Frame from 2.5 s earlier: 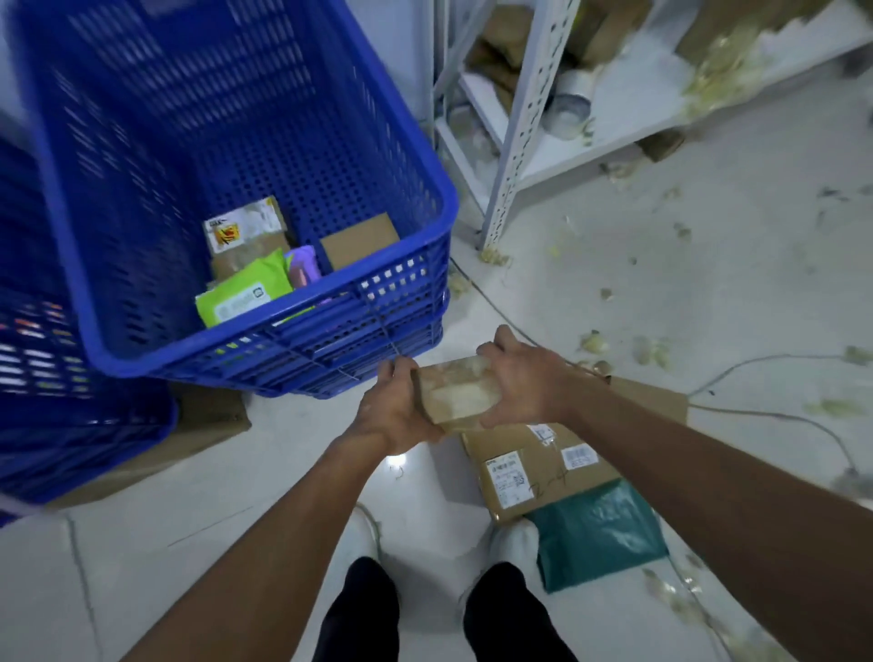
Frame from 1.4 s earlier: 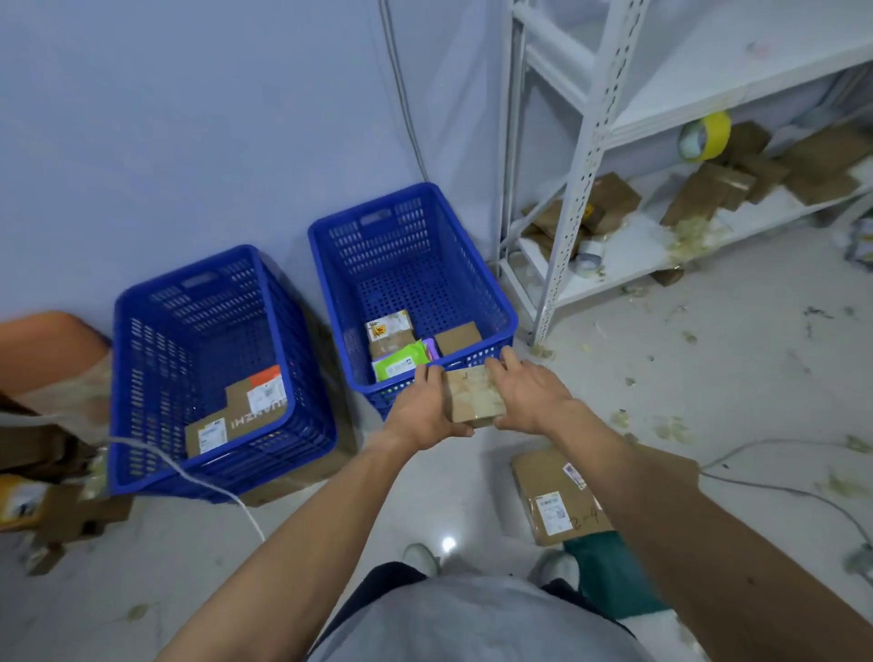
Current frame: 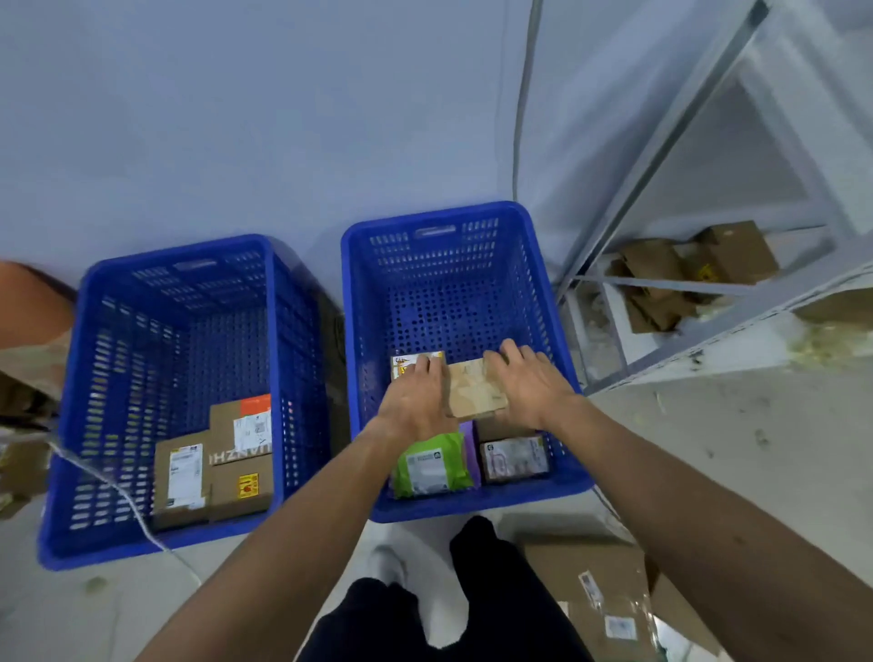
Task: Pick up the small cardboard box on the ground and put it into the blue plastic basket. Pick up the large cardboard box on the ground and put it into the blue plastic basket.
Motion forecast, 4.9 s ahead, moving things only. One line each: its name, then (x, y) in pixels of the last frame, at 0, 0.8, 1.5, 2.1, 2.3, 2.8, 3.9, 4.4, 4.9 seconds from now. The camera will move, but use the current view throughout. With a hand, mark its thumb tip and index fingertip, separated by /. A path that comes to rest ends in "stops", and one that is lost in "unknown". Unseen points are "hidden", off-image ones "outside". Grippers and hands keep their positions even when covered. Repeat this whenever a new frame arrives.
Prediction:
small taped cardboard box: (473, 388) (485, 368) (489, 388) (501, 384) stops
left hand: (463, 419)/(439, 369) (480, 389)/(469, 357) (482, 400)/(474, 373) (473, 384)/(466, 360) (474, 396)/(465, 371) (458, 438)/(448, 427) outside outside outside
right hand: (494, 413)/(490, 355) (509, 385)/(500, 347) (502, 394)/(502, 370) (519, 396)/(516, 380) (524, 412)/(525, 395) (523, 466)/(543, 465) outside outside outside

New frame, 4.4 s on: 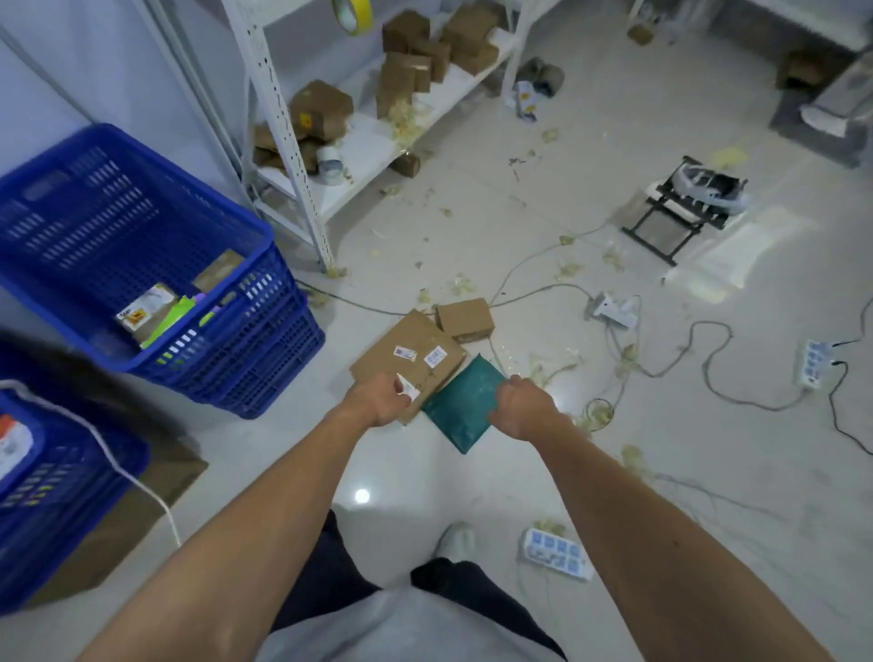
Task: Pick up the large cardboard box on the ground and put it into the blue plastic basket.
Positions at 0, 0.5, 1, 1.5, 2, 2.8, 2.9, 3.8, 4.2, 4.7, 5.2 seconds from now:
large cardboard box marked 2-4: (408, 362) (408, 362) (408, 362) (408, 362) (409, 368) (406, 371) (403, 368) (299, 378) (100, 477) outside outside
left hand: (408, 397)/(402, 400) (391, 402)/(377, 393) (383, 387)/(367, 381) (411, 396)/(385, 401) (408, 387)/(379, 397) (403, 389)/(372, 404) (399, 386)/(366, 404) (293, 418)/(228, 479) (55, 549)/outside outside outside
right hand: (490, 409)/(500, 394) (473, 378)/(475, 361) (458, 357)/(456, 338) (451, 363)/(447, 340) (430, 368)/(432, 332) (426, 361)/(439, 335) (422, 356)/(433, 326) (334, 341)/(337, 288) (138, 414)/(169, 324) outside outside

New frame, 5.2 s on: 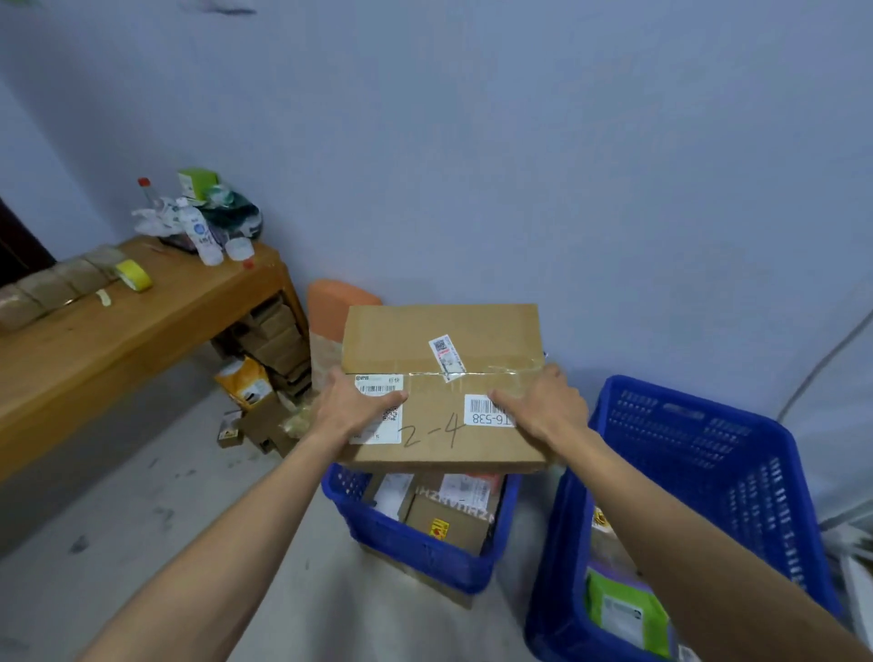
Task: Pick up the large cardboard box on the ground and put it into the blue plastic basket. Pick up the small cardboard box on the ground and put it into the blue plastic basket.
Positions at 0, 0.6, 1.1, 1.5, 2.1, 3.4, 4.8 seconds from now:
large cardboard box marked 2-4: (443, 384) (432, 330) (449, 368) (458, 389) (463, 407) stops
left hand: (407, 389)/(348, 372) (405, 332)/(379, 324) (421, 375)/(401, 357) (430, 395)/(415, 379) (435, 415)/(425, 389) (474, 404)/(484, 397) outside
right hand: (488, 388)/(547, 369) (460, 344)/(500, 350) (472, 385)/(508, 388) (479, 407)/(515, 407) (486, 433)/(515, 419) (505, 453)/(532, 458) outside

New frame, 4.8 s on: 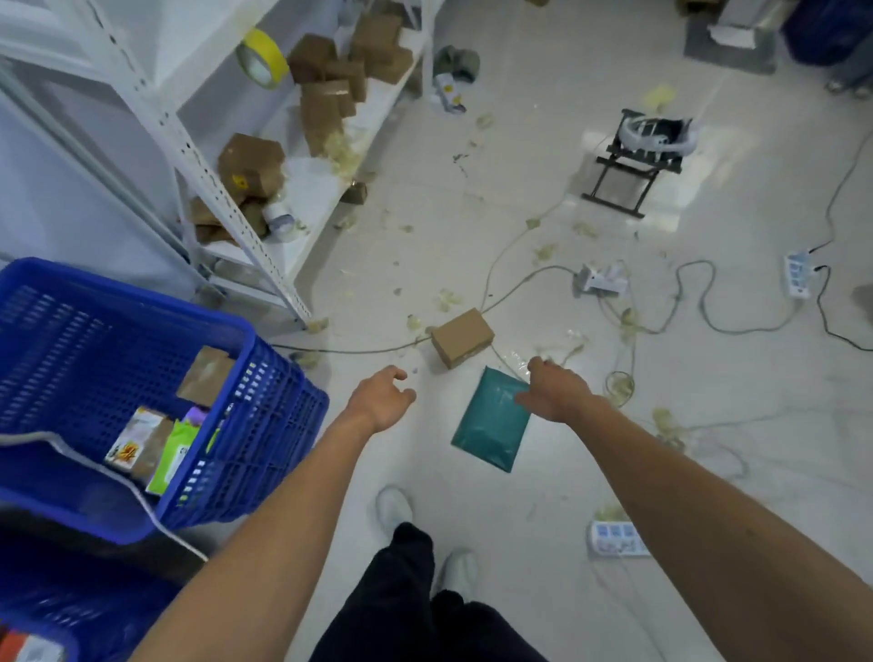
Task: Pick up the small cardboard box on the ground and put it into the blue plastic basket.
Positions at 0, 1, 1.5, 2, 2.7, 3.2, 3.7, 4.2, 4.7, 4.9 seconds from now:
small plain cardboard box: (461, 337) (461, 337) (463, 337) (463, 337) (452, 298) (342, 336) (169, 388) outside outside outside
left hand: (413, 392)/(406, 378) (461, 346)/(444, 333) (466, 360)/(446, 327) (462, 360)/(449, 324) (458, 330)/(421, 293) (366, 384)/(287, 332) (216, 431)/(89, 403) (29, 464)/outside outside outside
right hand: (519, 393)/(534, 374) (499, 332)/(495, 308) (480, 348)/(459, 316) (482, 349)/(460, 319) (492, 308)/(443, 271) (400, 341)/(327, 301) (243, 383)/(123, 345) (50, 422)/outside outside outside

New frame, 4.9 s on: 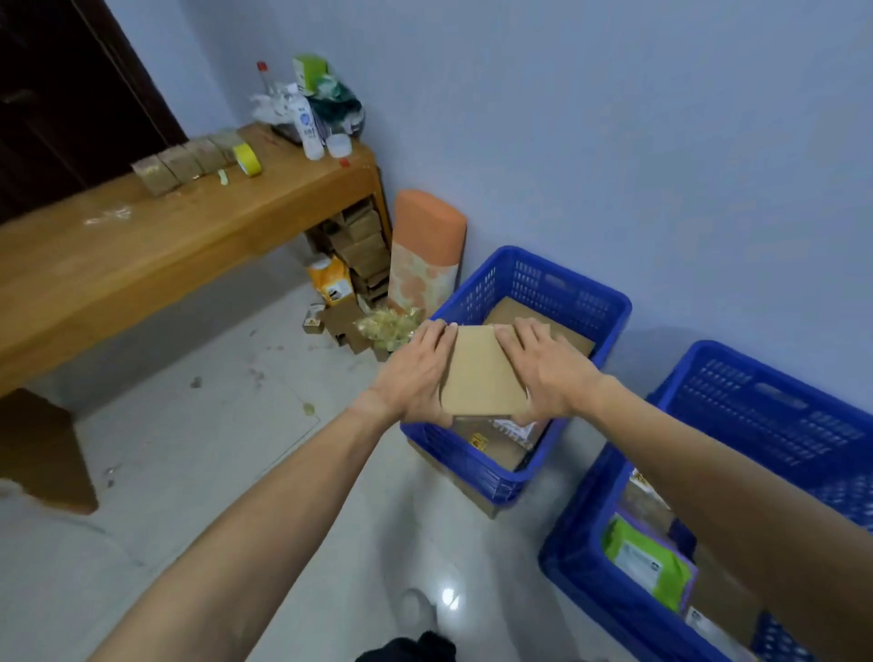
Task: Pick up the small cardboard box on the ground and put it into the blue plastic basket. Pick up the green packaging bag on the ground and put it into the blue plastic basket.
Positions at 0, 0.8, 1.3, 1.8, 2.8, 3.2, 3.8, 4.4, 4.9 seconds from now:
small plain cardboard box: (482, 371) (482, 351) (486, 399) (487, 439) (491, 428) stops
left hand: (460, 422)/(450, 330) (456, 366)/(466, 304) (451, 397)/(484, 357) (457, 433)/(492, 397) (488, 411)/(506, 367) (501, 403)/(516, 357) (524, 522)/(577, 481) outside outside
right hand: (508, 423)/(501, 327) (485, 371)/(498, 305) (477, 411)/(507, 365) (487, 453)/(509, 404) (497, 435)/(529, 419) (517, 444)/(556, 433) (523, 631)/outside outside outside

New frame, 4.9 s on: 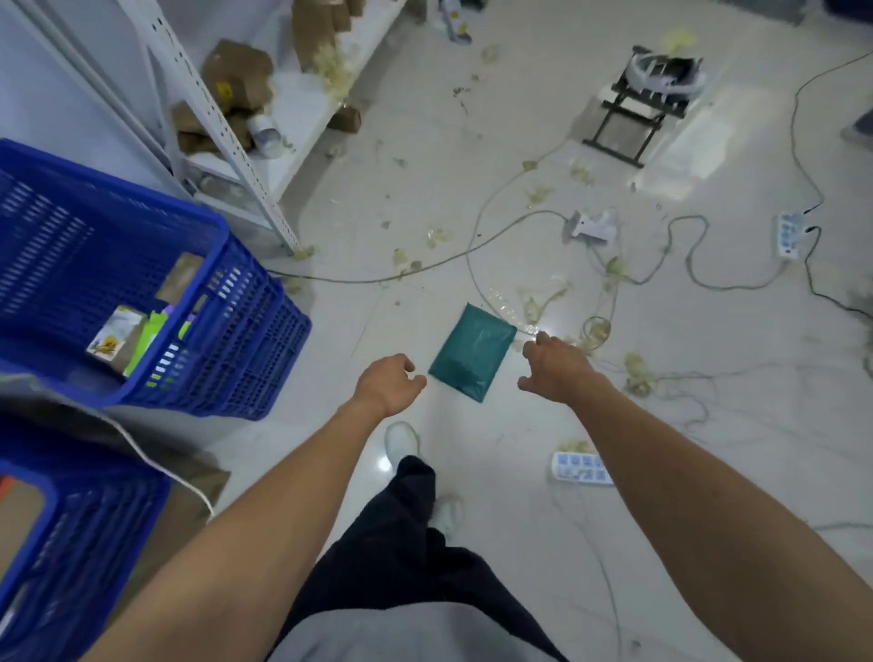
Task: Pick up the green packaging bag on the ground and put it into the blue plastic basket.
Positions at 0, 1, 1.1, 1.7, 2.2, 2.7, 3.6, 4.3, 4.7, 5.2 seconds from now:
dark green packaging bag: (472, 352) (472, 352) (472, 352) (475, 357) (474, 354) (454, 344) (230, 449) outside outside outside
left hand: (422, 378)/(409, 370) (464, 359)/(454, 363) (466, 364)/(454, 370) (454, 387)/(456, 388) (451, 386)/(457, 386) (426, 378)/(430, 379) (191, 550)/(202, 545) outside outside outside
right hand: (519, 377)/(528, 352) (506, 324)/(505, 314) (502, 326)/(502, 318) (481, 326)/(487, 317) (485, 322)/(486, 325) (471, 310)/(476, 311) (253, 371)/(258, 365) outside outside outside

